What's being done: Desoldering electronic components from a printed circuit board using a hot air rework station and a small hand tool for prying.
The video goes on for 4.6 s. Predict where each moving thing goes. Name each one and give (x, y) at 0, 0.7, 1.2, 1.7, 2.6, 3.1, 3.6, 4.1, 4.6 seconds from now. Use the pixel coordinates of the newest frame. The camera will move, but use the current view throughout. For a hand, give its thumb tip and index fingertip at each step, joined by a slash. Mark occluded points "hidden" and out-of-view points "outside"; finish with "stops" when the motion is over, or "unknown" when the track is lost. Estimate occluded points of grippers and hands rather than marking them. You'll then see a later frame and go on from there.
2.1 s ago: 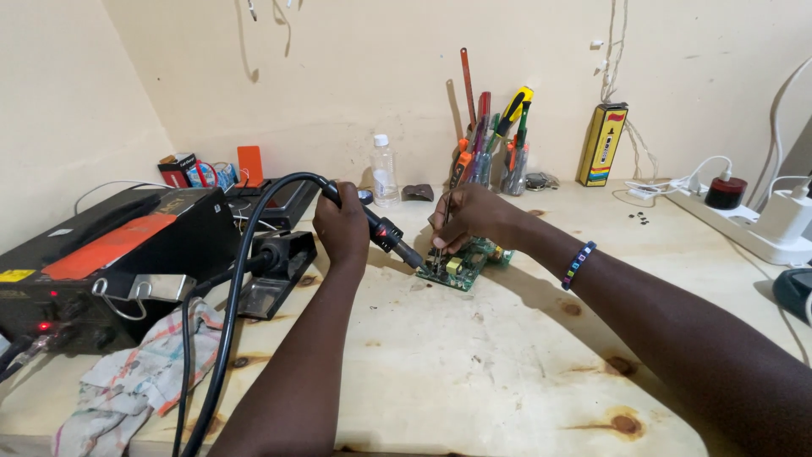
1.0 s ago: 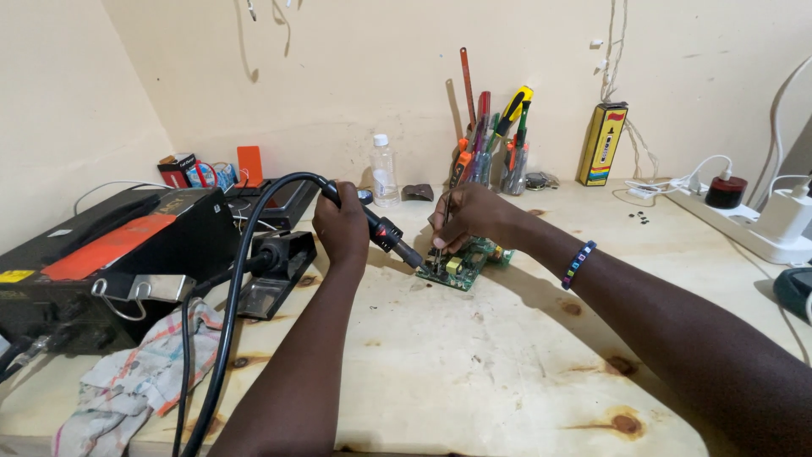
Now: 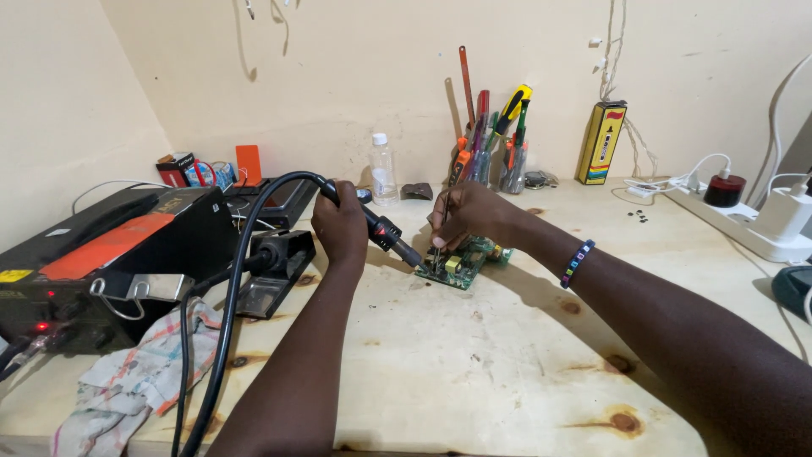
black hot air gun handpiece: (373, 225) (373, 224) (372, 224) (373, 225) (355, 208) stops
metal tweezers: (443, 230) (442, 229) (442, 229) (442, 227) (595, 187) (640, 196) (643, 196) (637, 180) (510, 197)
left hand: (347, 184)/(355, 200) (347, 184)/(354, 200) (348, 184)/(354, 199) (348, 184)/(354, 199) (316, 176)/(320, 193) (315, 182)/(322, 199) stops
right hand: (431, 247)/(434, 228) (431, 248)/(434, 229) (431, 249)/(433, 230) (432, 246)/(435, 227) (590, 183)/(598, 173) (643, 186)/(638, 178) (649, 184)/(643, 180) (644, 173)/(634, 168) (493, 188)/(497, 192)

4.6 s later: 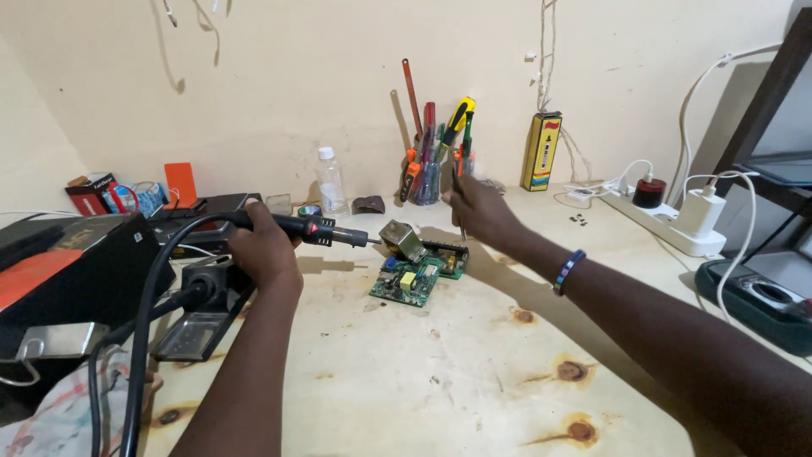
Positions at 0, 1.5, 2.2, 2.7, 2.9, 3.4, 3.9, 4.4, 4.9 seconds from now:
black hot air gun handpiece: (299, 227) (298, 230) (295, 233) (304, 231) (307, 225) (307, 227) (317, 208) (359, 200) (362, 195)
metal tweezers: (459, 206) (514, 187) (488, 217) (486, 218) hidden hidden hidden (408, 184) (353, 161)
left hand: (255, 199)/(266, 217) (251, 193)/(264, 212) (250, 195)/(263, 213) (254, 197)/(269, 215) (258, 194)/(275, 211) (252, 198)/(272, 214) (267, 186)/(289, 211) (345, 171)/(343, 189) (346, 188)/(347, 196)
right hand: (442, 198)/(447, 202) (507, 194)/(512, 204) (490, 212)/(488, 210) (486, 216)/(480, 212) (484, 215)/(479, 212) (470, 219)/(470, 215) (478, 214)/(473, 210) (383, 191)/(388, 156) (358, 209)/(347, 183)

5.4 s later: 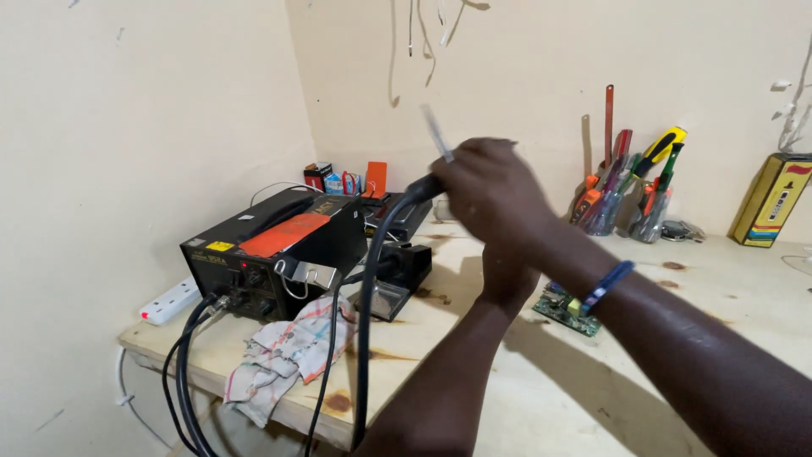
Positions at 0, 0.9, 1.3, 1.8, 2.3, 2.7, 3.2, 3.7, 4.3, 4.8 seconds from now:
black hot air gun handpiece: (438, 184) (299, 282) (317, 267) stops
metal tweezers: (439, 137) (249, 296) (299, 252) hidden hidden hidden (691, 280) stops
green circuit board: (570, 308) (570, 308) (570, 308) (570, 308) (598, 300) (589, 301) (607, 266) (588, 244) stops
small metal transformer: (577, 260) (577, 260) (577, 260) (577, 260) (600, 258) (558, 253) (563, 248) (599, 238) stops
left hand: (540, 217)/(540, 216) (541, 226)/(544, 227) (536, 223)/(543, 223) (557, 239)/(555, 231) (612, 261)/(572, 235) (540, 242)/(508, 224) (524, 250)/(508, 232) (537, 218)/(540, 210) (548, 227)/(549, 212) (545, 237)/(544, 208)
right hand: (442, 182)/(429, 174) (283, 323)/(282, 322) (309, 311)/(301, 284) (683, 256)/(675, 245) (649, 298)/(651, 291) (627, 289)/(637, 292) (656, 247)/(655, 242) (621, 205)/(617, 192) (628, 203)/(621, 198) (636, 204)/(623, 196)

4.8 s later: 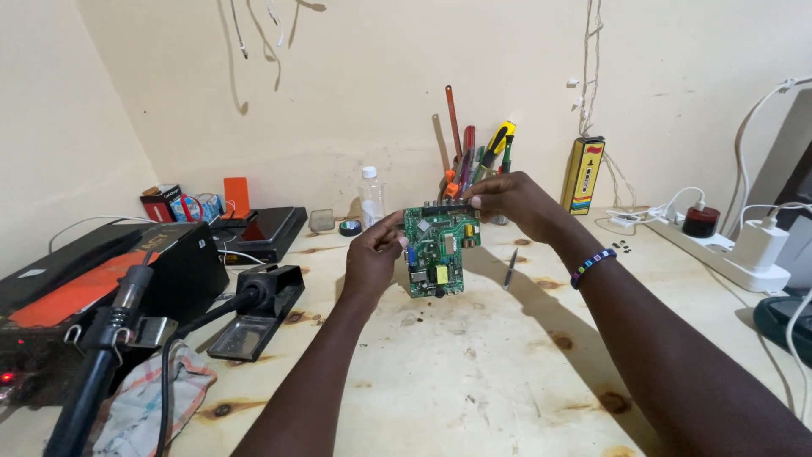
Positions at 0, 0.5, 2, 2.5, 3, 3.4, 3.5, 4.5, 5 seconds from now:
green circuit board: (436, 249) (436, 248) (435, 246) (436, 246) (435, 249) (442, 282) (442, 287) (457, 306) (456, 304)
left hand: (403, 242)/(399, 213) (403, 240)/(399, 209) (408, 246)/(402, 224) (409, 245)/(405, 223) (410, 247)/(407, 234) (416, 264)/(415, 256) (417, 269)/(417, 262) (428, 280)/(434, 285) (424, 277)/(434, 286)
right hand: (470, 201)/(461, 194) (477, 201)/(463, 193) (478, 205)/(468, 197) (479, 204)/(468, 199) (480, 205)/(471, 198) (513, 262)/(507, 256) (518, 261)/(511, 256) (479, 157)/(481, 153) (484, 160)/(482, 155)

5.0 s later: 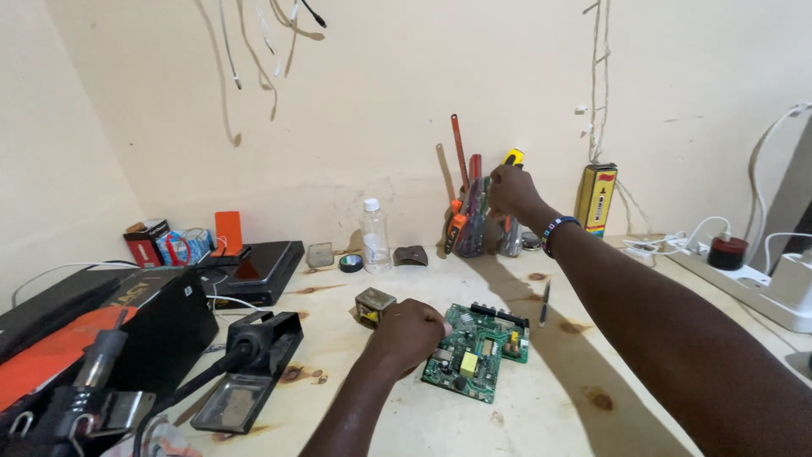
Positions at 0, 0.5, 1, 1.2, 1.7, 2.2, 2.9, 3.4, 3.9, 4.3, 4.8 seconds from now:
green circuit board: (473, 350) (479, 352) (474, 369) stops
clear plastic bottle with white cap: (374, 236) (374, 236) (375, 242) (381, 241) (420, 254) (419, 300) (425, 319) (428, 319) (431, 321) (434, 322) (430, 309)
green toothbrush: (491, 193) (499, 147) (366, 200) (377, 203) (471, 234) (529, 303) (533, 305) (528, 306) stops
left hand: (436, 321)/(447, 329) (439, 324)/(446, 338) (434, 322)/(443, 344) (423, 296)/(436, 296) (433, 285)/(396, 246) (388, 305)/(410, 278) (396, 299)/(416, 295) (400, 303)/(421, 295) (403, 305)/(426, 296) (406, 305)/(430, 297) (399, 305)/(425, 288)
right hand: (492, 188)/(488, 182) (493, 116)/(497, 106) (355, 210)/(369, 212) (375, 218)/(381, 212) (435, 238)/(428, 199) (498, 307)/(495, 290) (500, 299)/(499, 300) (494, 306)/(493, 302) (497, 305)/(493, 299) (500, 306)/(503, 297) (507, 319)/(509, 309)

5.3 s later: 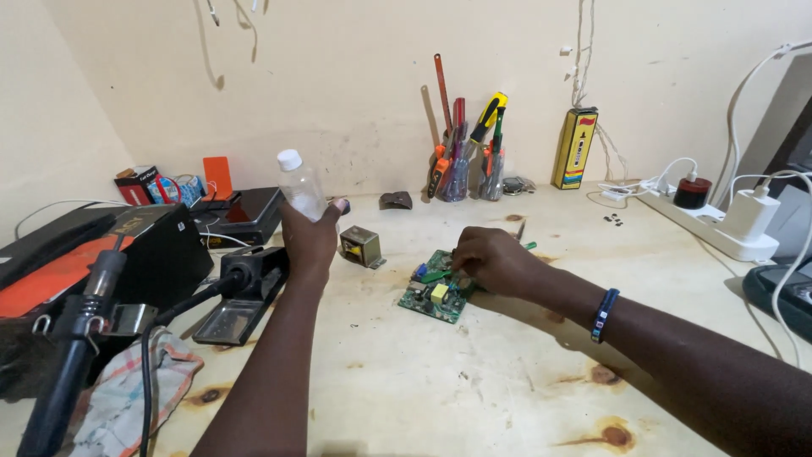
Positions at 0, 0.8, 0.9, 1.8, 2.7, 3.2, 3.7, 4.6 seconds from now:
clear plastic bottle with white cap: (302, 188) (319, 218) stops
green toothbrush: (477, 263) (463, 266) (462, 263) (459, 268) (470, 264) (491, 247) (489, 250) (484, 254)
left hand: (339, 198)/(290, 197) (414, 266)/(421, 261) stops
right hand: (461, 267)/(457, 268) (461, 270)/(457, 274) (464, 268)/(457, 271) (463, 276)/(460, 282) (476, 267)/(464, 270) (489, 250)/(478, 249) (484, 254)/(478, 252) (478, 259)/(470, 252)

